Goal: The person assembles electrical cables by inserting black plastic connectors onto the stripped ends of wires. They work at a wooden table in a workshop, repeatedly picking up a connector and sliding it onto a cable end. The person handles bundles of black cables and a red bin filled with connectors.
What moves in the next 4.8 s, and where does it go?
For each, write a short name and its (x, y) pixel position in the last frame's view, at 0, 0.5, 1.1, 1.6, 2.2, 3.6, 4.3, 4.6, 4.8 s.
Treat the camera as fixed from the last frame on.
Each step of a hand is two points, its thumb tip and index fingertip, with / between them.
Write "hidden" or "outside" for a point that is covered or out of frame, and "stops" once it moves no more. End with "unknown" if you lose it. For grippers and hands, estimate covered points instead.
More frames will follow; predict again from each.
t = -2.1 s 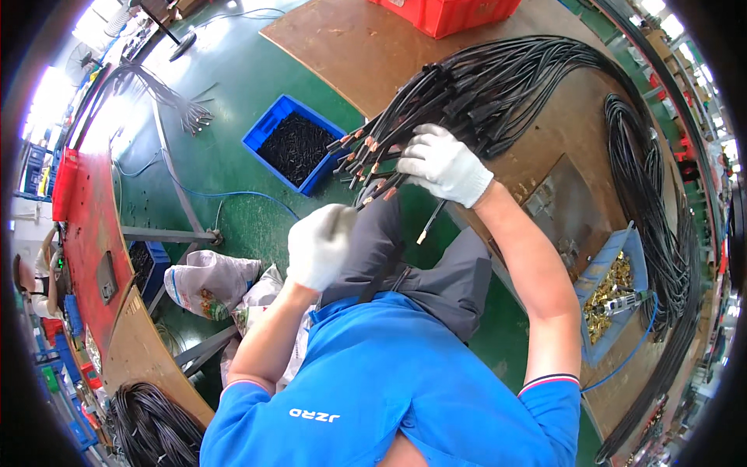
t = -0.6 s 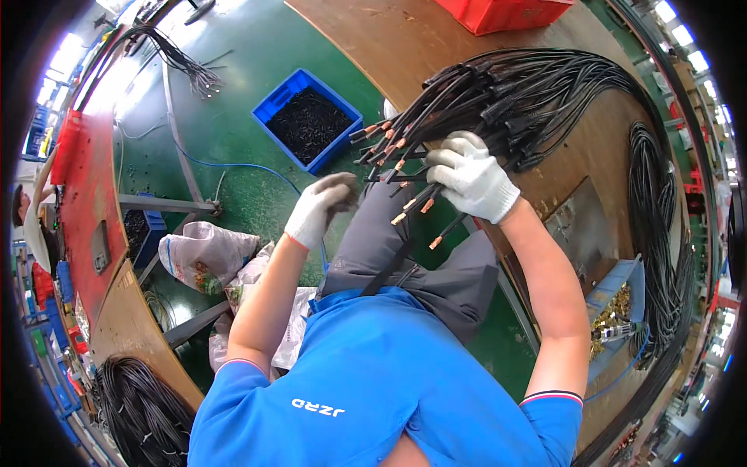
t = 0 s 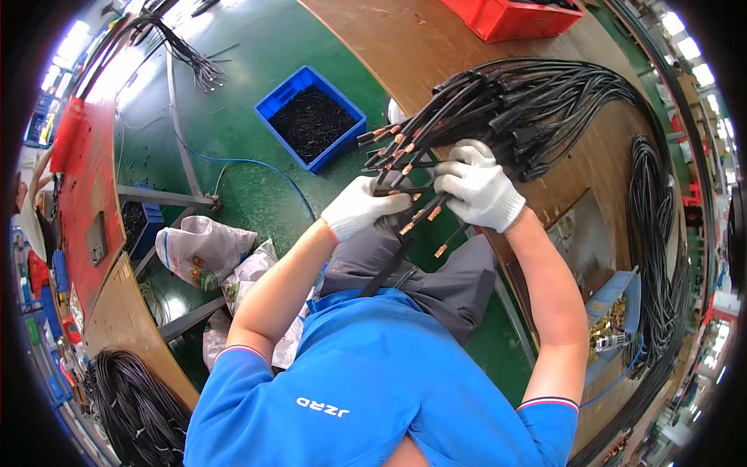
left hand: (411, 196)/(407, 206) (410, 205)/(414, 211) (356, 216)/(358, 227) (367, 133)/(345, 107) (405, 169)/(387, 164) (388, 156)/(383, 182) (404, 166)/(387, 188) (344, 175)/(340, 196) (277, 109)/(291, 119)
right hand: (450, 197)/(443, 188) (448, 199)/(437, 188) (445, 201)/(437, 189) (459, 197)/(447, 187) (424, 148)/(416, 132) (429, 154)/(426, 148) (426, 152)/(422, 145) (430, 156)/(425, 148) (426, 157)/(418, 145)

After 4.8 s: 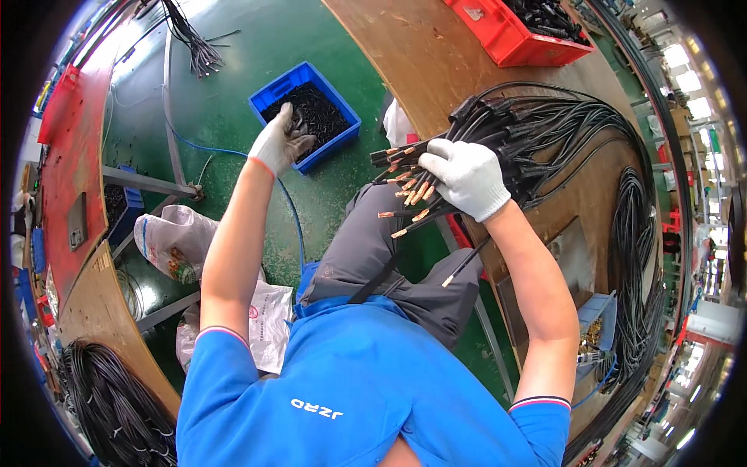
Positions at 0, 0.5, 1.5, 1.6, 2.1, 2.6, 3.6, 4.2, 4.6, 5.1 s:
left hand: (287, 105)/(298, 117) (405, 164)/(403, 149) (400, 176)/(376, 168) (401, 176)/(376, 170) (398, 182)/(372, 182) (290, 113)/(282, 122) (314, 182)/(319, 186) (377, 209)/(372, 219) (373, 187)/(381, 188) (387, 178)/(395, 178)
right hand: (435, 176)/(430, 164) (459, 172)/(437, 150) (422, 164)/(419, 148) (421, 164)/(419, 149) (417, 172)/(415, 154) (411, 168)/(415, 153) (418, 170)/(420, 155) (426, 178)/(419, 153) (424, 173)/(416, 152) (422, 166)/(416, 148)

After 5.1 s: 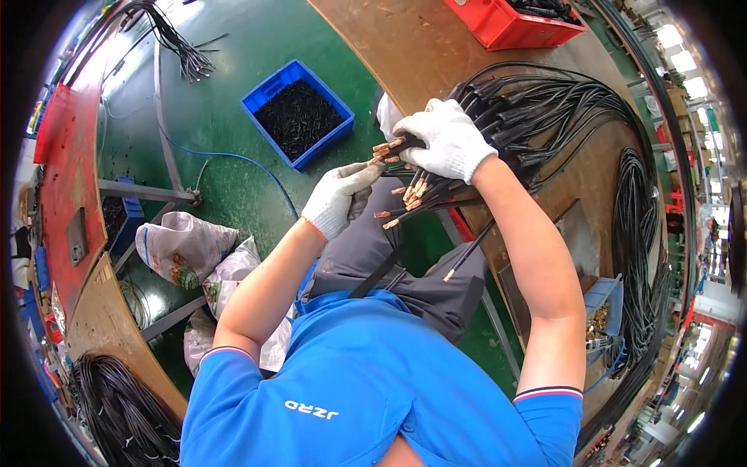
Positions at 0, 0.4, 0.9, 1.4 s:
bundle of black cables with stripped copper ends: (516, 121) (517, 120) (518, 122) (540, 124)
left hand: (376, 169)/(384, 169) (391, 170)/(393, 173) (303, 185)/(307, 194) (279, 85)/(281, 87)
right hand: (411, 154)/(403, 136) (408, 153)/(401, 137) (408, 156)/(405, 138) (551, 218)/(553, 213)

